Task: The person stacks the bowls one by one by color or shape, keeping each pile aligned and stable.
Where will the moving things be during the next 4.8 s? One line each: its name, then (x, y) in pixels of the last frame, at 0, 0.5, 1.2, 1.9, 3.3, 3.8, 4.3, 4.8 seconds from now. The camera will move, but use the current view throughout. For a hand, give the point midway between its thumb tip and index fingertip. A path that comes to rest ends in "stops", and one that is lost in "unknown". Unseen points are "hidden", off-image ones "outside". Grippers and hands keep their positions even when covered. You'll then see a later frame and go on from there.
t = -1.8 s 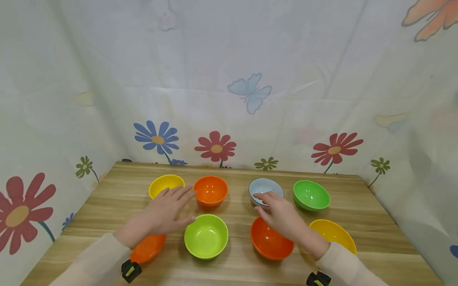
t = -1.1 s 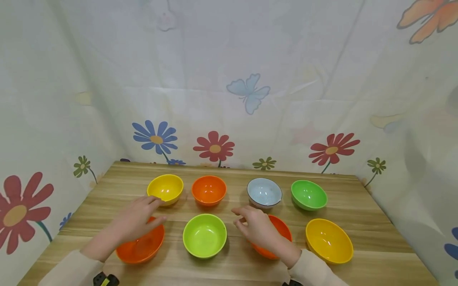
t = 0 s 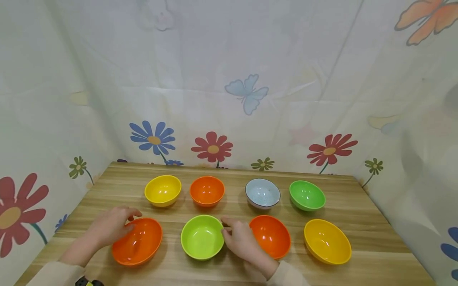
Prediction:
orange plastic bowl: (137, 241) (137, 241) (137, 241) (139, 238) (175, 223) (191, 225) (198, 231) (199, 232)
left hand: (145, 221) (143, 222) (142, 221) (146, 217) (181, 201) (196, 202) (202, 207) (203, 209)

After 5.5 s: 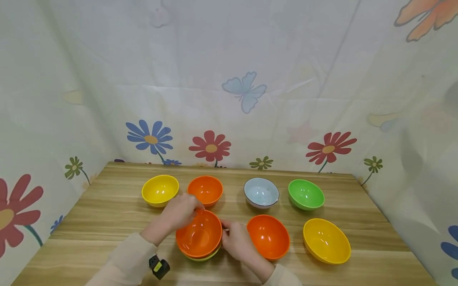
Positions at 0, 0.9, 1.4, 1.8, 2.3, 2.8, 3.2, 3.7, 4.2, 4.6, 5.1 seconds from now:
left hand: (204, 210) (205, 212) (205, 212) (206, 212) (200, 212) (191, 214) (190, 214) (189, 218) (189, 220) stops

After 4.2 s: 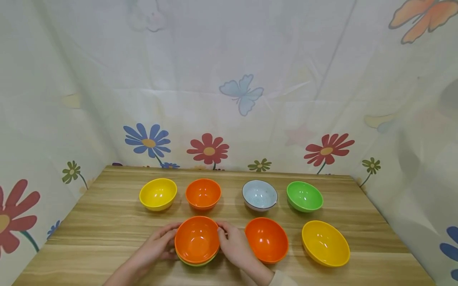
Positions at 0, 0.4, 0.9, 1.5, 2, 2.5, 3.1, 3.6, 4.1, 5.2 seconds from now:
right hand: (220, 222) (219, 223) (218, 224) (220, 222) (220, 222) (219, 219) (221, 226) (238, 226) (254, 222) (275, 219)

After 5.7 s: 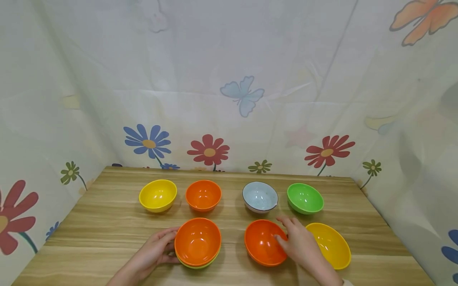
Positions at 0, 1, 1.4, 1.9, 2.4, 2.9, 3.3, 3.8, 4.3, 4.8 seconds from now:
dark orange plastic bowl: (266, 242) (266, 242) (267, 242) (267, 242) (265, 243) (260, 237) (253, 231) (244, 225) (229, 222) (213, 226)
right hand: (277, 224) (280, 227) (280, 226) (280, 226) (278, 224) (272, 218) (266, 212) (257, 205) (244, 202) (229, 203)

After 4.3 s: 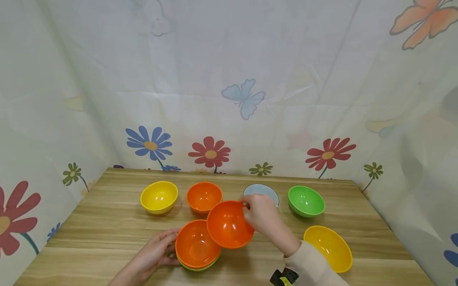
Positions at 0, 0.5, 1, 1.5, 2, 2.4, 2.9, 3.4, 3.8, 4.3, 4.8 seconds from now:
dark orange plastic bowl: (230, 224) (215, 229) (204, 235) (201, 239) stops
right hand: (245, 204) (230, 205) (220, 210) (216, 213) (214, 215) stops

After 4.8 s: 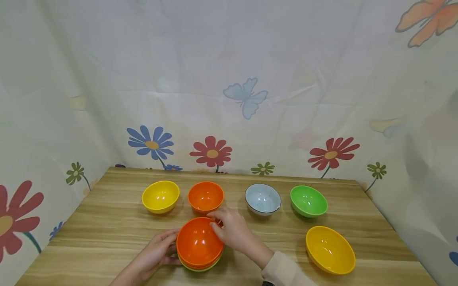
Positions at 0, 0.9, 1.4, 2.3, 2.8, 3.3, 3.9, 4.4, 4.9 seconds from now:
right hand: (214, 218) (230, 225) (251, 229) (296, 230) (314, 230) (326, 231) (333, 232) (336, 234) (339, 234)

